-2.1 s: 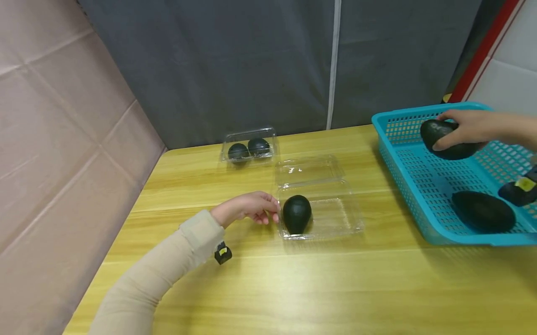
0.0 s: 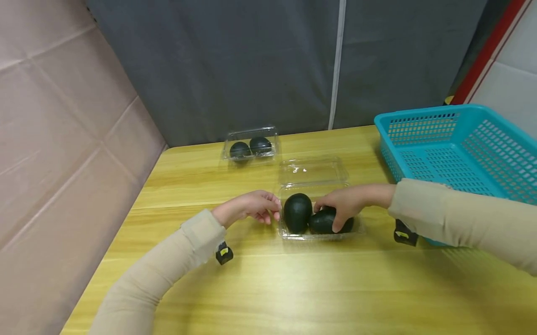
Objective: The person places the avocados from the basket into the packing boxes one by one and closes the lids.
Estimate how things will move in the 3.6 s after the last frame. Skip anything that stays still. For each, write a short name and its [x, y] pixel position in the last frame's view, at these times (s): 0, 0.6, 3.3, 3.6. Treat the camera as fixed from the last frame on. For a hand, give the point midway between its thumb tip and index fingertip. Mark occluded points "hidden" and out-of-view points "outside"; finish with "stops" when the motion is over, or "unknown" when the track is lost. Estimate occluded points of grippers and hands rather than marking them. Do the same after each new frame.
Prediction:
right hand: [324, 223] [328, 210] unknown

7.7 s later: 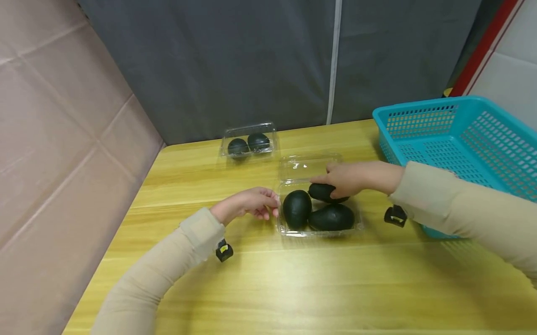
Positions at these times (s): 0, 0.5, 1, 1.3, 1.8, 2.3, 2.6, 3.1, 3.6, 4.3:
right hand: [320, 190] [323, 193] [321, 194] [321, 195] [324, 195] [328, 191] [332, 175] [335, 151] [341, 158] unknown

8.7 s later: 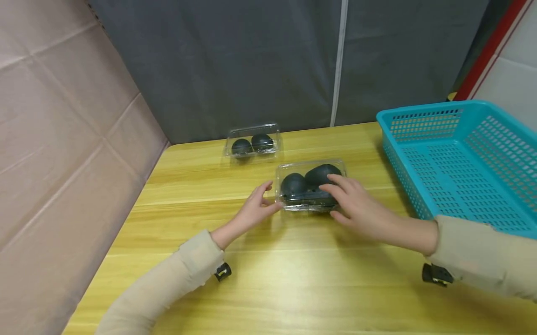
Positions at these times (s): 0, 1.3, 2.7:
dark green avocado: [294, 187] [302, 152] hidden
dark green avocado: [322, 175] [326, 141] hidden
clear plastic clamshell box: [311, 186] [318, 149] hidden
right hand: [328, 200] [324, 158] unknown

